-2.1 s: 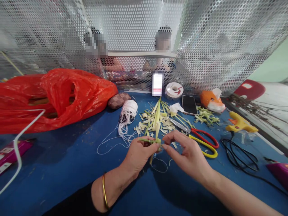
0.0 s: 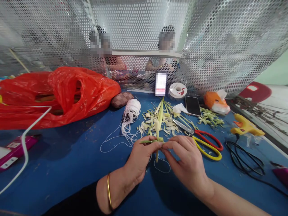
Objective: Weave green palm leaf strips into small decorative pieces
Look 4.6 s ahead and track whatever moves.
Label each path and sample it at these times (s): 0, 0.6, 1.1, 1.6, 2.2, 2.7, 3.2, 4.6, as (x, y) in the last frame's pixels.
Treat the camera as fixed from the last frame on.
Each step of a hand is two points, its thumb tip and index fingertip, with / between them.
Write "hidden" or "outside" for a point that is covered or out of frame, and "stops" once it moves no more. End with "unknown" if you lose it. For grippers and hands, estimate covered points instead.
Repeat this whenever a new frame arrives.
woven green palm leaf piece: (157, 141) (157, 141) (157, 138) (158, 140) (162, 142) (161, 150) (163, 153) (135, 123)
scissors with red and yellow handles: (199, 137) (199, 137) (199, 137) (199, 137) (199, 137) (199, 137) (199, 137) (211, 133)
left hand: (163, 144)/(160, 144) (165, 145)/(163, 143) (164, 139)/(160, 139) (166, 141)/(161, 140) (157, 132)/(163, 139) (168, 150)/(167, 151) (169, 153)/(170, 154) (138, 119)/(140, 121)
right hand: (166, 147)/(163, 149) (165, 150)/(162, 153) (177, 134)/(173, 132) (166, 142)/(166, 146) (170, 142)/(169, 147) (168, 148)/(169, 153) (170, 150)/(171, 155) (207, 138)/(203, 122)

